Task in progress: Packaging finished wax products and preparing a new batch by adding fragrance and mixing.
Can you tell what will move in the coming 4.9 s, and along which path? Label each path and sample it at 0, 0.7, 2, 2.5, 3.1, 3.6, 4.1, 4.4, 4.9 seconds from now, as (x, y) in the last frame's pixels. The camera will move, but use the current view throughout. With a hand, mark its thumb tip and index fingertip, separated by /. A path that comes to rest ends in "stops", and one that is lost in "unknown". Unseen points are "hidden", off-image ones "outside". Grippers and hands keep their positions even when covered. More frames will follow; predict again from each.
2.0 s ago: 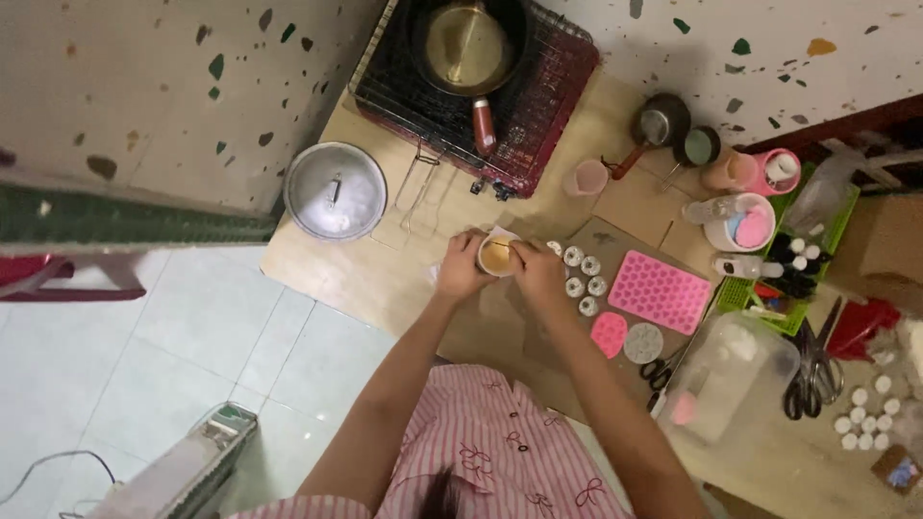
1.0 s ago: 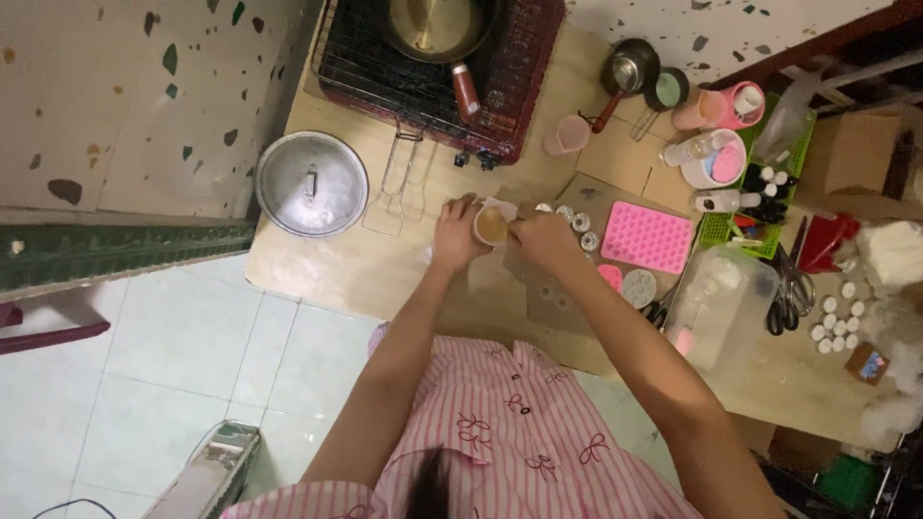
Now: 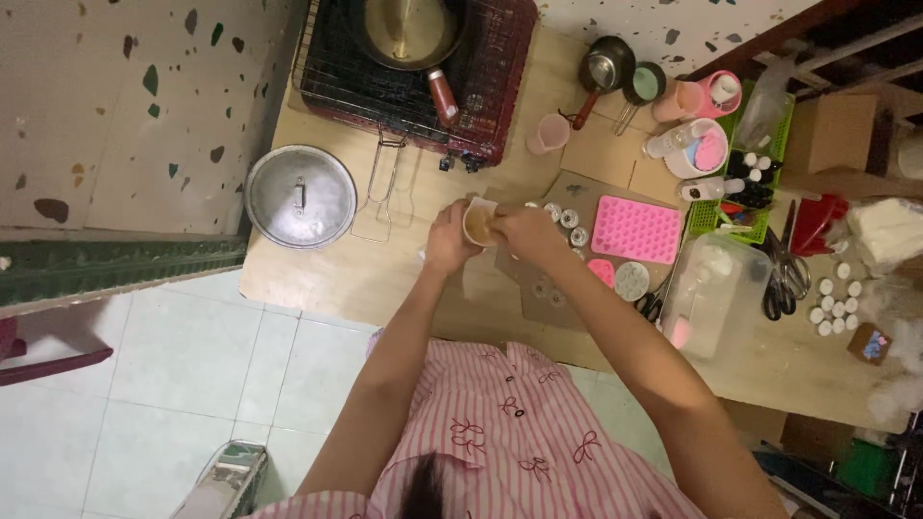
small plastic cup of orange wax: (482, 222) (487, 224) (514, 220) stops
left hand: (482, 247)/(467, 200) (484, 249)/(466, 195) (434, 321)/(420, 304) (411, 352)/(394, 339) (433, 323)/(428, 317) (570, 319)/(564, 315) (786, 410)/(772, 405) outside outside
right hand: (494, 235)/(494, 229) (522, 212)/(521, 195) (664, 139)/(674, 122) (732, 90)/(737, 79) (594, 261)/(591, 264) (633, 466)/(632, 460) unknown

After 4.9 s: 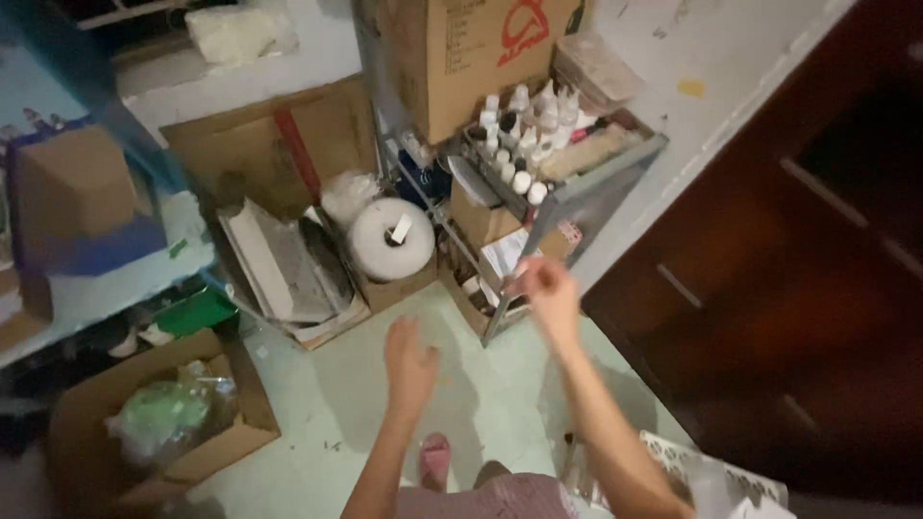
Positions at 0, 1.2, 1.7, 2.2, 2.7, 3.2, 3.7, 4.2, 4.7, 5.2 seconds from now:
small clear fragrance bottle: hidden (380, 279) outside outside hidden hidden hidden hidden hidden hidden
small translucent bottle cap: hidden (381, 223) outside outside hidden outside outside stops
left hand: (436, 351)/(421, 318) (344, 473)/(339, 458) outside outside unknown
right hand: (520, 272)/(518, 265) (378, 259)/(369, 248) outside unknown

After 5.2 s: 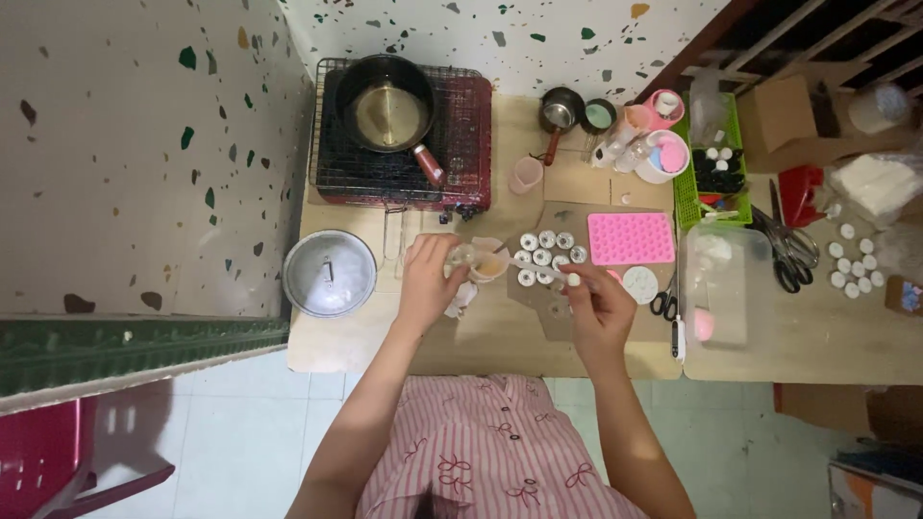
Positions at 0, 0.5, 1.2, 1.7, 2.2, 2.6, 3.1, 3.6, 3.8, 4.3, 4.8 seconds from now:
small clear fragrance bottle: (460, 258) (480, 267) (482, 267) (482, 266) (441, 258) (433, 270) (429, 271) (433, 269) (435, 270) (436, 271) (450, 271)
clear plastic pipette: (539, 270) (523, 272) (521, 272) (521, 269) (538, 260) (533, 266) (530, 268) (530, 268) (530, 269) (524, 268) (533, 272)
left hand: (465, 268)/(458, 242) (481, 282)/(479, 254) (480, 283)/(477, 254) (481, 281)/(476, 253) (445, 268)/(436, 246) (441, 279)/(430, 260) (439, 279)/(426, 260) (442, 279)/(429, 259) (443, 279)/(431, 259) (443, 278)/(431, 260) (452, 280)/(445, 260)
right hand: (574, 278)/(567, 268) (546, 273)/(544, 263) (544, 272)/(541, 265) (543, 269)/(543, 264) (574, 261)/(566, 265) (559, 264)/(558, 262) (555, 270)/(555, 265) (554, 273)/(557, 270) (551, 271)/(554, 267) (541, 275)/(542, 272) (572, 280)/(566, 273)

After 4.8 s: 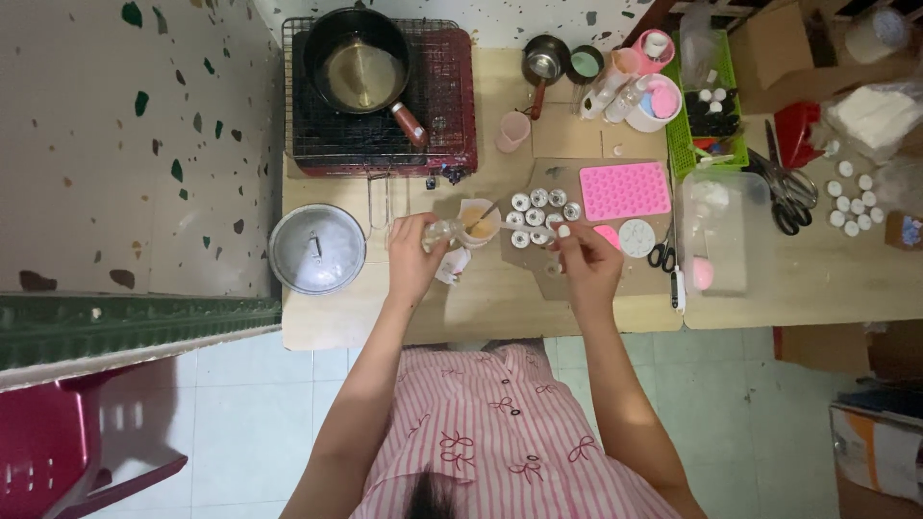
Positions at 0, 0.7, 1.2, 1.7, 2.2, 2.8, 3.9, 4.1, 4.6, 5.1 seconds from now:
small clear fragrance bottle: (440, 234) (455, 236) (456, 236) (454, 237) (438, 226) (418, 245) (422, 236) (426, 234) (440, 230) (448, 231)
clear plastic pipette: (525, 228) (505, 238) (490, 238) (489, 235) (503, 223) stops
left hand: (443, 244)/(434, 222) (459, 248)/(450, 224) (461, 250)/(453, 224) (458, 248)/(449, 223) (445, 237)/(437, 215) (430, 254)/(412, 237) (431, 244)/(415, 226) (436, 243)/(421, 224) (444, 244)/(434, 222) (453, 241)/(443, 221)
right hand: (565, 232)/(558, 227) (540, 240)/(539, 236) (510, 236)/(510, 231) (508, 232)/(509, 227) (526, 223)/(523, 224) (525, 215)/(522, 215) (518, 223)/(518, 224) (521, 223)/(522, 222) (534, 223)/(533, 220) (536, 225)/(538, 220)

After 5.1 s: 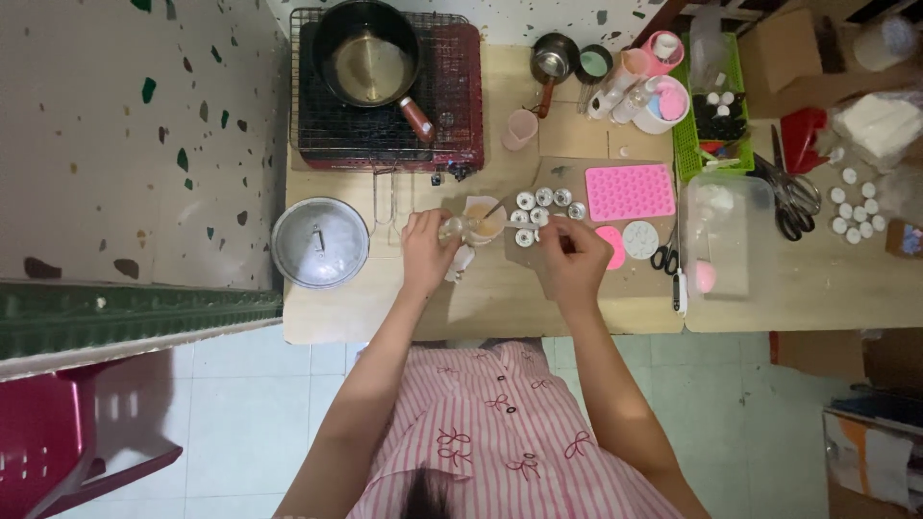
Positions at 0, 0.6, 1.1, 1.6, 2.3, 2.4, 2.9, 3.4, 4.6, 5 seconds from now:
small clear fragrance bottle: (454, 228) (469, 230) (467, 228) (450, 211) (417, 234) (414, 237) (400, 241) (396, 243) (454, 238) (458, 236)
clear plastic pipette: (515, 225) (499, 232) (500, 229) (521, 217) (521, 225) (520, 226) (520, 229) (519, 234) (511, 242) (504, 242)
left hand: (459, 239)/(449, 218) (472, 243)/(467, 218) (470, 241)/(464, 216) (455, 225)/(447, 201) (426, 242)/(411, 225) (423, 244)/(407, 227) (411, 249)/(394, 234) (408, 249)/(391, 235) (455, 248)/(448, 225) (459, 247)/(453, 223)
right hand: (545, 225)/(546, 220) (520, 231)/(522, 227) (521, 227)/(521, 223) (547, 215)/(544, 217) (540, 222)/(538, 220) (540, 223)/(539, 220) (543, 233)/(543, 232) (544, 239)/(548, 244) (544, 250)/(548, 242) (531, 247)/(534, 242)

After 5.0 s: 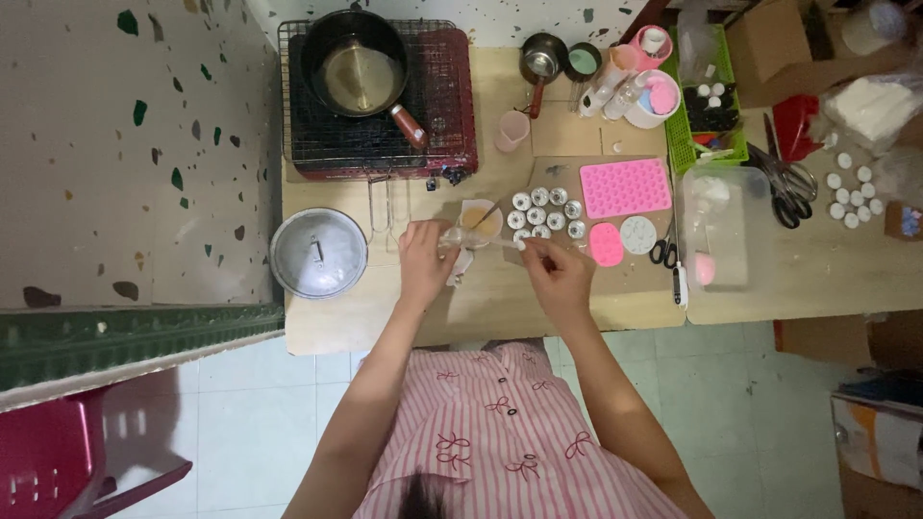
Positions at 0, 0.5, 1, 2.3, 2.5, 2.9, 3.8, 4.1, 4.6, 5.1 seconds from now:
small clear fragrance bottle: (454, 238) (457, 238) (421, 221) (441, 251) (469, 253) (508, 264) (548, 250) (616, 206) (672, 198) (664, 215)
small translucent bottle cap: (617, 147) (617, 147) (617, 147) (617, 147) (617, 147) (617, 147) (614, 138) (626, 147) (687, 186) (678, 199)
clear plastic pipette: (499, 242) (491, 242) (524, 231) (550, 230) (633, 182) (786, 96) hidden hidden hidden hidden
left hand: (456, 249)/(448, 226) (459, 251)/(452, 227) (430, 231)/(421, 211) (458, 250)/(435, 245) (485, 251)/(460, 251) (525, 262)/(499, 265) (564, 245)/(542, 240) (628, 206)/(608, 192) (674, 213)/(670, 189) (679, 223)/(664, 201)
right hand: (527, 246)/(529, 240) (511, 243)/(513, 240) (548, 232)/(547, 231) (571, 232)/(569, 226) (693, 172)/(688, 172) (798, 97)/(797, 97) (617, 151)/(612, 135) (626, 156)/(621, 138) (692, 188)/(691, 183) (680, 203)/(679, 184)

